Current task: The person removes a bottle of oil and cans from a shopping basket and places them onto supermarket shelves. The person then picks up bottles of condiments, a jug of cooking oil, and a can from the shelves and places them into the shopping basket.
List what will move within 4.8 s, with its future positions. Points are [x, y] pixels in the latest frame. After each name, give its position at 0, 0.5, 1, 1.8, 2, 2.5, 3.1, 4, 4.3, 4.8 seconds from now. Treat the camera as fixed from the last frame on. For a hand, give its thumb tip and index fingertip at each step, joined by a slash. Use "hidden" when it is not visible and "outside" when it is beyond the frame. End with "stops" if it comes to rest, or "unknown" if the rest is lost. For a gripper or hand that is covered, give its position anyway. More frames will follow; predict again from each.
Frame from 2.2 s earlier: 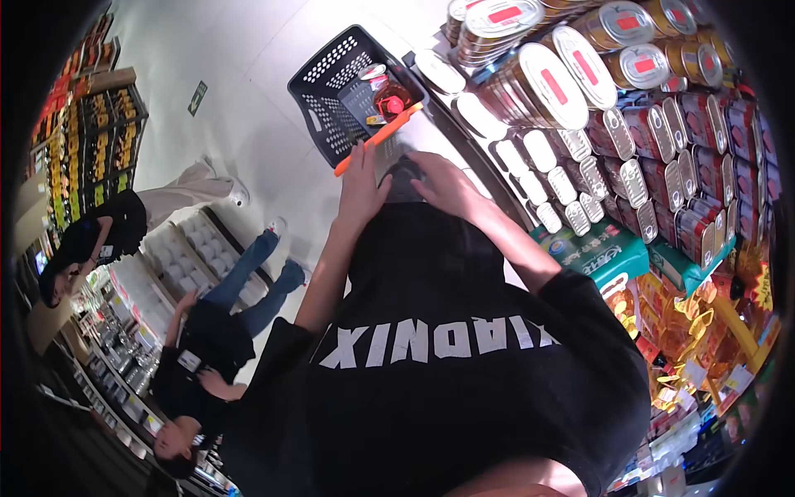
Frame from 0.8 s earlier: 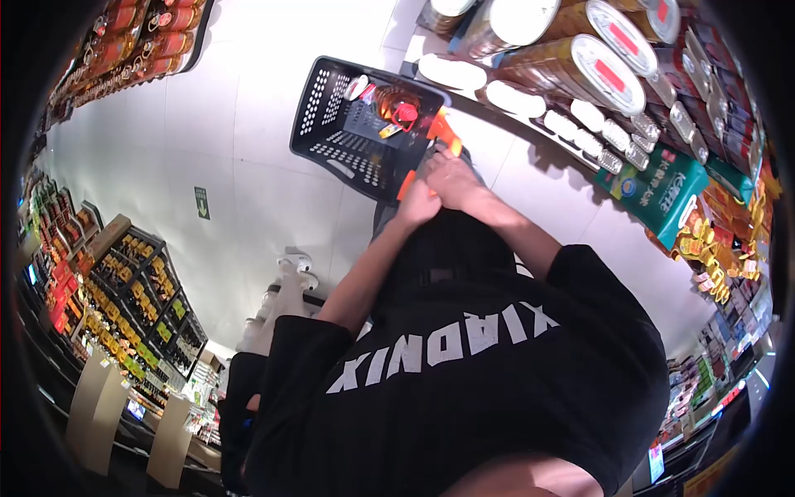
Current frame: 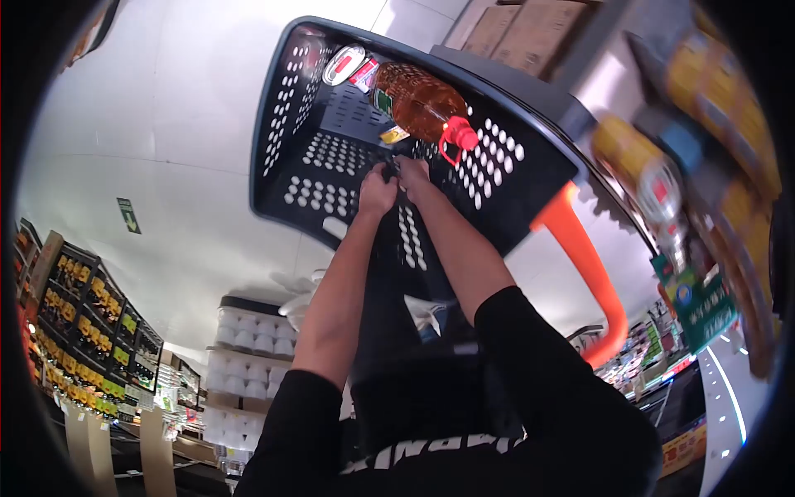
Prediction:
oval yellow fish can: [395, 134] [391, 145] [435, 427] [657, 476] [657, 475] [707, 433] hidden hidden hidden hidden
left hand: [394, 177]/[383, 166] [391, 152]/[379, 142] [421, 371]/[419, 353] outside/[674, 467] [641, 492]/[673, 470] [700, 453]/[719, 429] unknown
right hand: [392, 159]/[394, 163] [399, 140]/[405, 141] [445, 422]/[438, 405] [643, 486]/[677, 464] [641, 486]/[681, 466] [697, 455]/[718, 425] unknown

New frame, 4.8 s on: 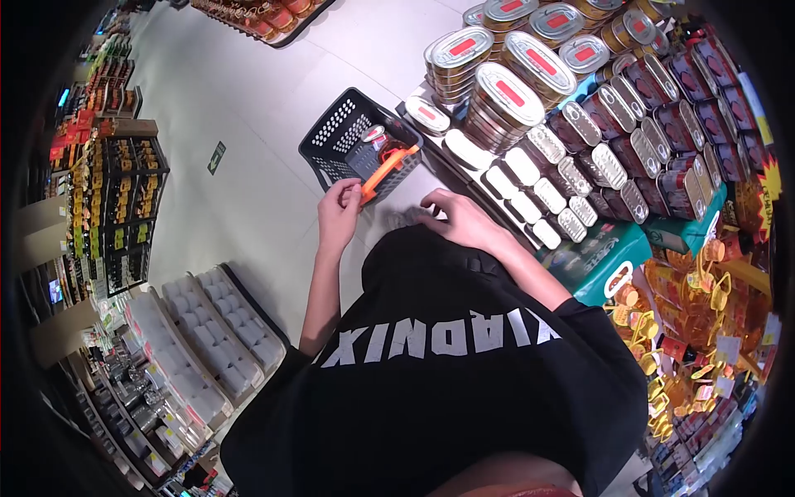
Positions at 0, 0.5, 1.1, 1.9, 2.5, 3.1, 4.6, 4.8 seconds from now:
left hand: [356, 185]/[358, 183] [315, 178]/[319, 175] [277, 198]/[282, 196] [280, 180]/[281, 178] [278, 175]/[281, 167] [274, 168]/[278, 157] [312, 146]/[312, 141] [340, 141]/[342, 139]
right hand: [425, 220]/[426, 206] [340, 207]/[347, 194] [304, 207]/[311, 198] [296, 179]/[302, 177] [273, 172]/[275, 173] [279, 165]/[283, 172] [309, 141]/[313, 143] [341, 138]/[343, 142]

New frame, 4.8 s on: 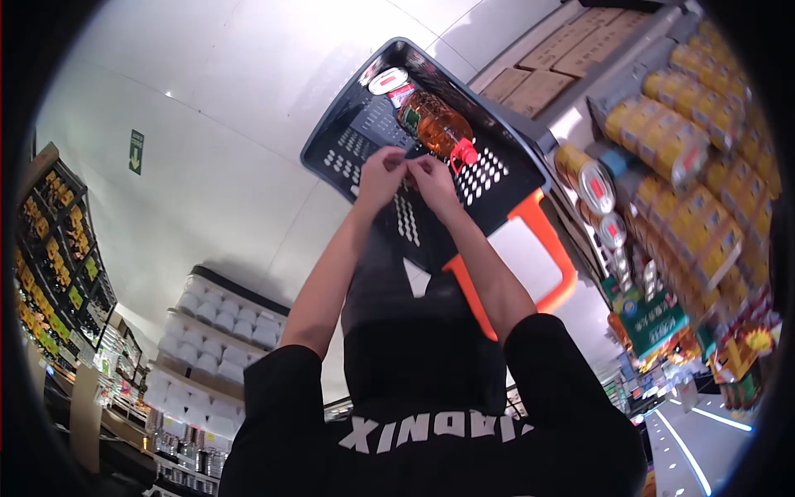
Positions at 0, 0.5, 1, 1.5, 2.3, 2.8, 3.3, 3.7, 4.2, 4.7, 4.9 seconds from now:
oval yellow fish can: [388, 81] [388, 81] [390, 95] [431, 263] [589, 410] [629, 384] [709, 387] [712, 376] [716, 352] [724, 352] [748, 319]
left hand: [403, 163]/[402, 156] [376, 89]/[366, 89] [373, 103]/[376, 107] [399, 244]/[410, 200] [596, 417]/[597, 398] [636, 388]/[639, 379] [708, 406]/[728, 371] [706, 399]/[732, 363] [727, 371]/[745, 342] [740, 360]/[741, 338] [746, 345]/[753, 318]
right hand: [409, 163]/[408, 166] [396, 82]/[411, 71] [391, 100]/[403, 89] [483, 279]/[477, 232] [590, 418]/[592, 399] [645, 425]/[643, 411] [700, 413]/[713, 377] [701, 400]/[717, 366] [712, 367]/[712, 349] [708, 377]/[732, 375] [739, 340]/[749, 336]

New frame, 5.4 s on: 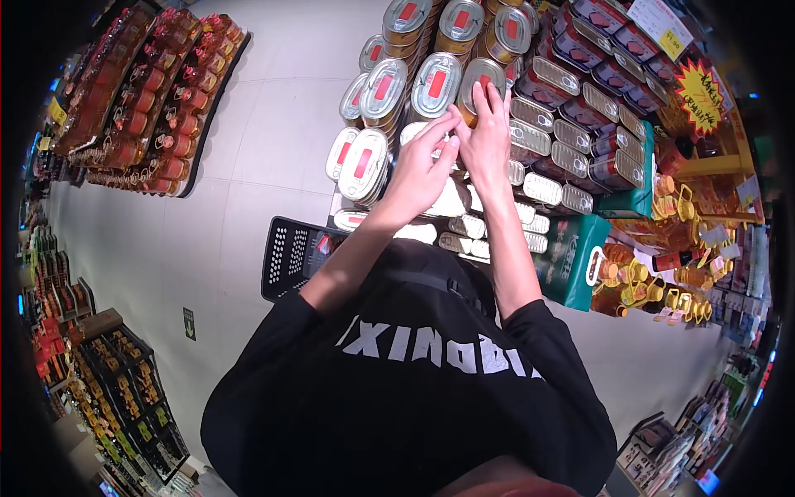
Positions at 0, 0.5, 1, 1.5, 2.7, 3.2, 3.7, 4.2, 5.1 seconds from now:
black shopping basket with orange handle: [303, 257] [303, 257] [314, 272] [315, 265] [285, 206] [287, 174] [299, 147] [316, 119] [339, 83]
cooking oil bottle with red cap: hidden hidden [353, 295] [331, 300] [268, 223] [256, 180] [251, 145] [281, 106] [303, 55]
left hand: [453, 139]/[455, 120] [374, 237]/[385, 235] [368, 337]/[348, 335] [355, 322]/[347, 322] [259, 276]/[259, 276] [229, 229]/[232, 228] [230, 184]/[233, 183] [244, 137]/[248, 137] [280, 79]/[285, 79]
right hand: [454, 111]/[479, 85] [457, 120]/[479, 91] [390, 313]/[377, 295] [360, 309]/[338, 299] [268, 273]/[276, 266] [238, 230]/[247, 227] [235, 185]/[245, 182] [248, 136]/[256, 136] [288, 79]/[296, 78]

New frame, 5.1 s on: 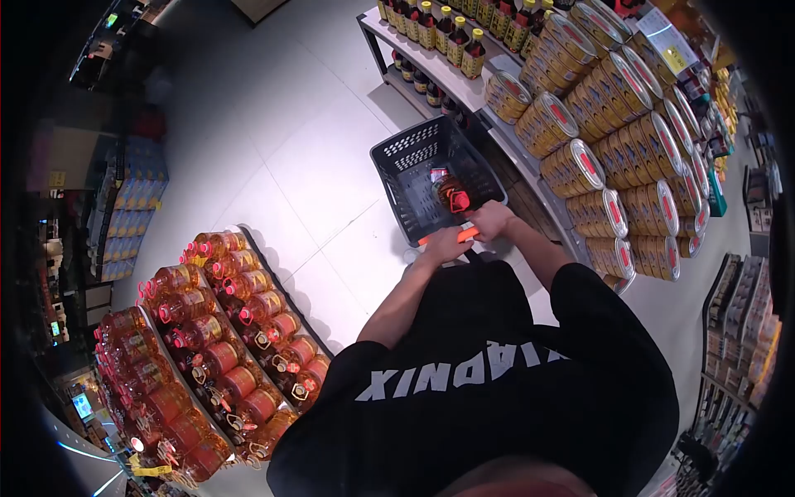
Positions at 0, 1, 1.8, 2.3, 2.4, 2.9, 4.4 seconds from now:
black shopping basket with orange handle: [437, 180] [414, 132] [416, 129] [416, 134] [416, 133] [416, 136] [378, 98]
cooking oil bottle with red cap: [452, 194] [427, 129] [437, 161] [427, 155] [422, 157] [413, 162] [370, 113]
left hand: [471, 243]/[463, 236] [443, 181]/[446, 182] [384, 179]/[387, 177] [388, 185]/[390, 181] [388, 185]/[391, 182] [391, 189]/[391, 185] [418, 141]/[413, 145]
right hand: [478, 236]/[483, 226] [429, 173]/[435, 181] [433, 184]/[443, 188] [420, 187]/[428, 190] [414, 186]/[422, 190] [400, 183]/[407, 187] [426, 134]/[429, 131]

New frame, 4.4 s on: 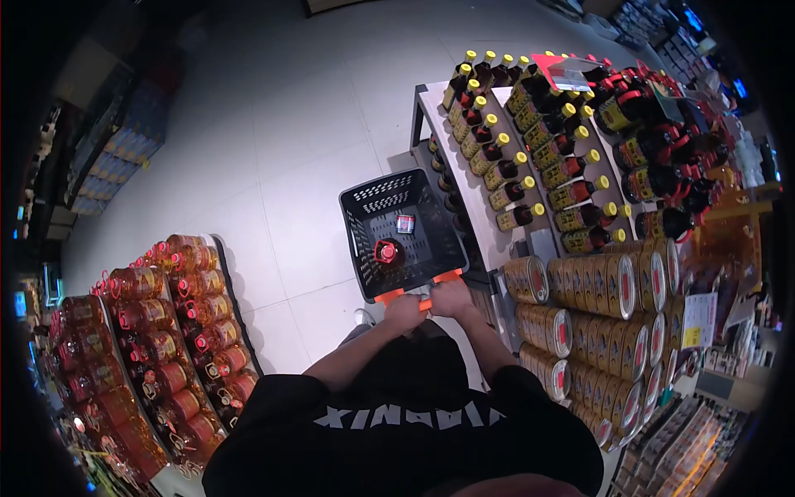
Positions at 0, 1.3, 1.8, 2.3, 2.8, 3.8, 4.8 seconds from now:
black shopping basket with orange handle: [402, 235] [376, 117] [380, 98] [399, 88] [423, 81] [444, 76] [444, 76]
cooking oil bottle with red cap: [388, 253] [357, 125] [363, 98] [374, 82] [399, 70] [429, 66] [429, 66]
cooking wine bottle with yellow label: [455, 87] [455, 87] [455, 87] [455, 87] [455, 87] [460, 87] [424, 32]
left hand: [425, 312]/[418, 308] [353, 114]/[350, 116] [344, 83]/[341, 86] [343, 56]/[343, 58] [371, 36]/[373, 38] [458, 44]/[476, 52] outside
right hand: [436, 305]/[441, 300] [366, 111]/[372, 112] [356, 82]/[361, 85] [352, 61]/[358, 66] [376, 38]/[382, 44] [408, 55]/[405, 66] outside

